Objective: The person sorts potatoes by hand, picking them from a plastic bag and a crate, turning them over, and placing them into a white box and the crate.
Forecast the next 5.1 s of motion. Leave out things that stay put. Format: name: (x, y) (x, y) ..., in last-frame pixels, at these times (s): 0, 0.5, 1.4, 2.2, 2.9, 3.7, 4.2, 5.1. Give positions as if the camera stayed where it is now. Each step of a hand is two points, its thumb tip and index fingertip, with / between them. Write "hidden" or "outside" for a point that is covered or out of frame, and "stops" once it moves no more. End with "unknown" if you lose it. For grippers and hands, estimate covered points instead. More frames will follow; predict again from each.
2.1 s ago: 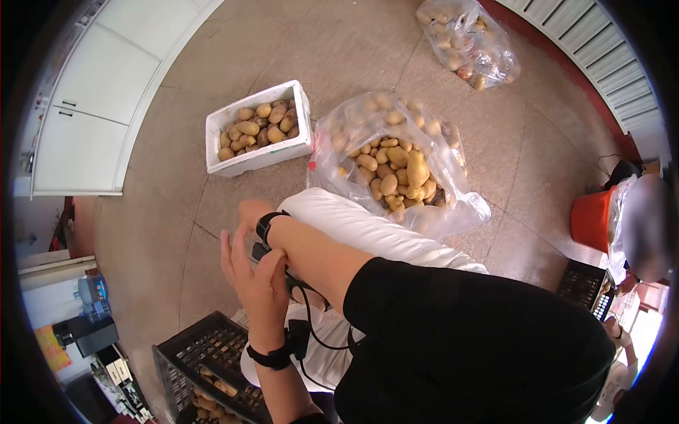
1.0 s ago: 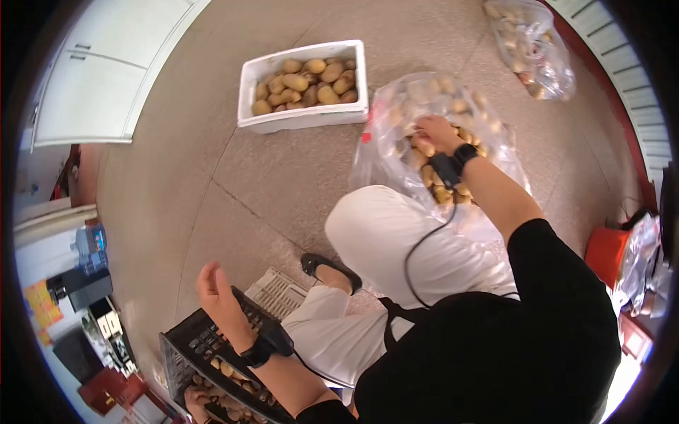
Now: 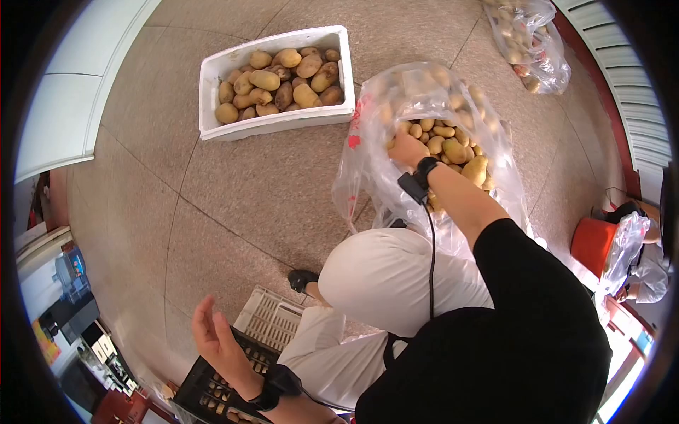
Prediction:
round yellow potato: (403, 129) (459, 173) (422, 167) (238, 360) (289, 366) outside hidden hidden
oblong yellow potato: hidden (465, 164) (397, 138) (284, 360) (252, 352) hidden hidden hidden
left hand: (216, 313)/(208, 301) (226, 320)/(218, 307) (233, 345)/(229, 331) (207, 360)/(215, 346) (248, 357)/(274, 344) unknown
right hand: (394, 150)/(396, 137) (470, 154)/(455, 155) (406, 139)/(388, 137) (257, 367)/(215, 333) (214, 349)/(207, 339) (211, 352)/(199, 323) (216, 350)/(202, 322) (218, 347)/(209, 324)

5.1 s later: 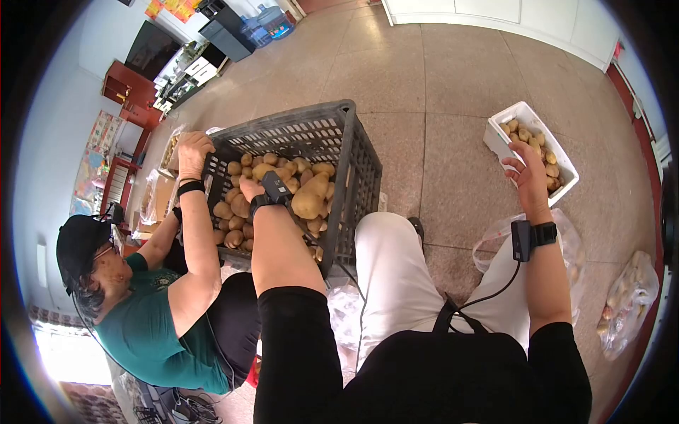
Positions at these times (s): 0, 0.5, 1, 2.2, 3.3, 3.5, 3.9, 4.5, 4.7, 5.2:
long oval potato: hidden hidden hidden hidden (543, 261) (544, 261) (553, 254) (518, 143) (480, 152) (461, 152)
oval tan potato: hidden hidden hidden hidden hidden hidden (545, 274) (526, 182) (523, 174) (515, 157)
left hand: (255, 177)/(254, 173) (238, 148)/(249, 147) (270, 69)/(279, 60) (412, 137)/(410, 137) (436, 140)/(435, 141) (439, 141)/(439, 141) (445, 142)/(445, 142) (457, 141)/(459, 143) (462, 142)/(469, 148) (456, 139)/(462, 142)
right hand: (528, 147)/(517, 143) (598, 192)/(589, 184) (541, 307)/(540, 308) (542, 318)/(552, 313) (538, 267)/(546, 267) (538, 264)/(546, 266) (553, 259)/(545, 259) (519, 160)/(520, 142) (483, 167)/(490, 141) (527, 142)/(514, 141)

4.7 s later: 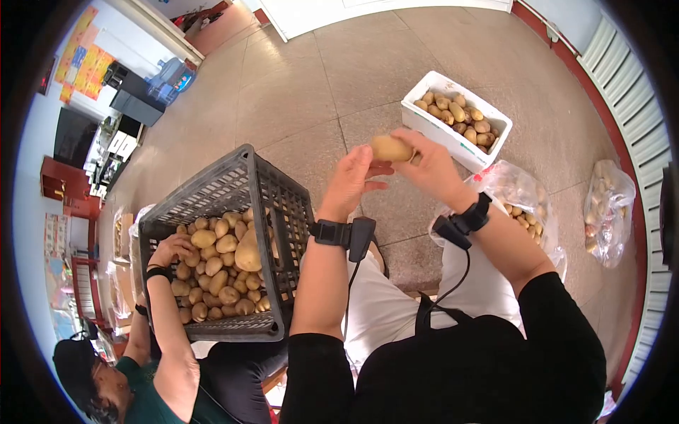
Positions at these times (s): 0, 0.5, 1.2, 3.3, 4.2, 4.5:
long oval potato: (390, 148) (372, 156) (388, 194) hidden hidden hidden
oval tan potato: (446, 151) (433, 135) (389, 163) hidden hidden hidden
left hand: (367, 147)/(379, 147) (361, 145)/(370, 144) (398, 166)/(391, 155) (167, 239)/(178, 230) (212, 116)/(201, 104) (344, 127)/(324, 116)
right hand: (399, 164)/(398, 133) (442, 116)/(428, 119) (399, 142)/(392, 167) (431, 124)/(426, 140) (510, 234)/(507, 237) (507, 243)/(505, 246)

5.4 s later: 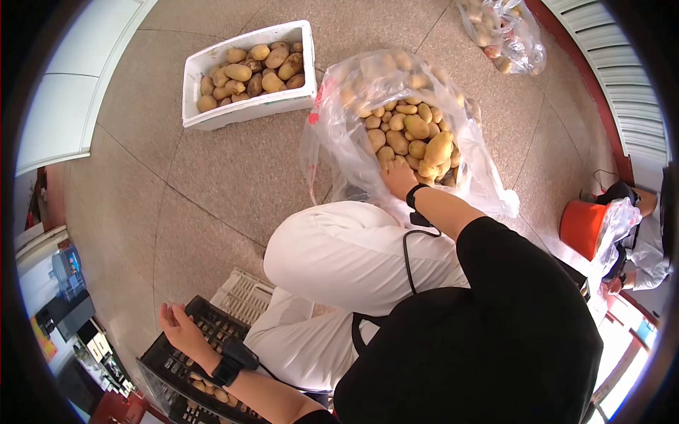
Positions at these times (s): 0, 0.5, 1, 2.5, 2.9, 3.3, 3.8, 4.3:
right hand: (391, 179)/(390, 174) (390, 185)/(390, 181) (398, 194)/(395, 188) (408, 167)/(404, 172) (442, 211)/(446, 205) (417, 211)/(416, 199) (438, 212)/(434, 201) (443, 210)/(436, 202)

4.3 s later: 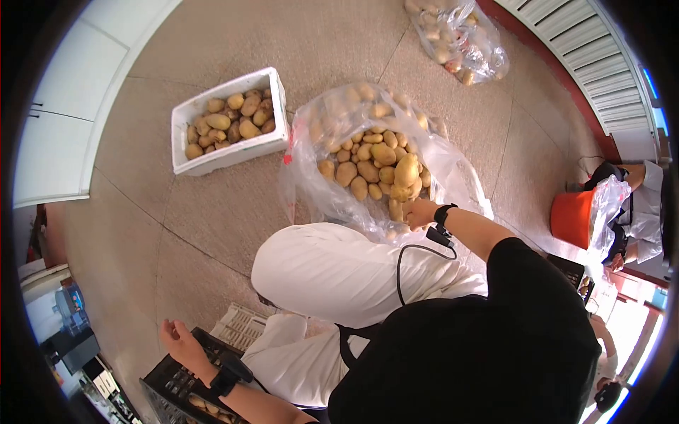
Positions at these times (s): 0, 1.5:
smooth tan potato: (397, 209) (191, 344)
left hand: (175, 323)/(164, 321) (158, 345)/(168, 343)
right hand: (416, 227)/(409, 222) (146, 291)/(154, 309)

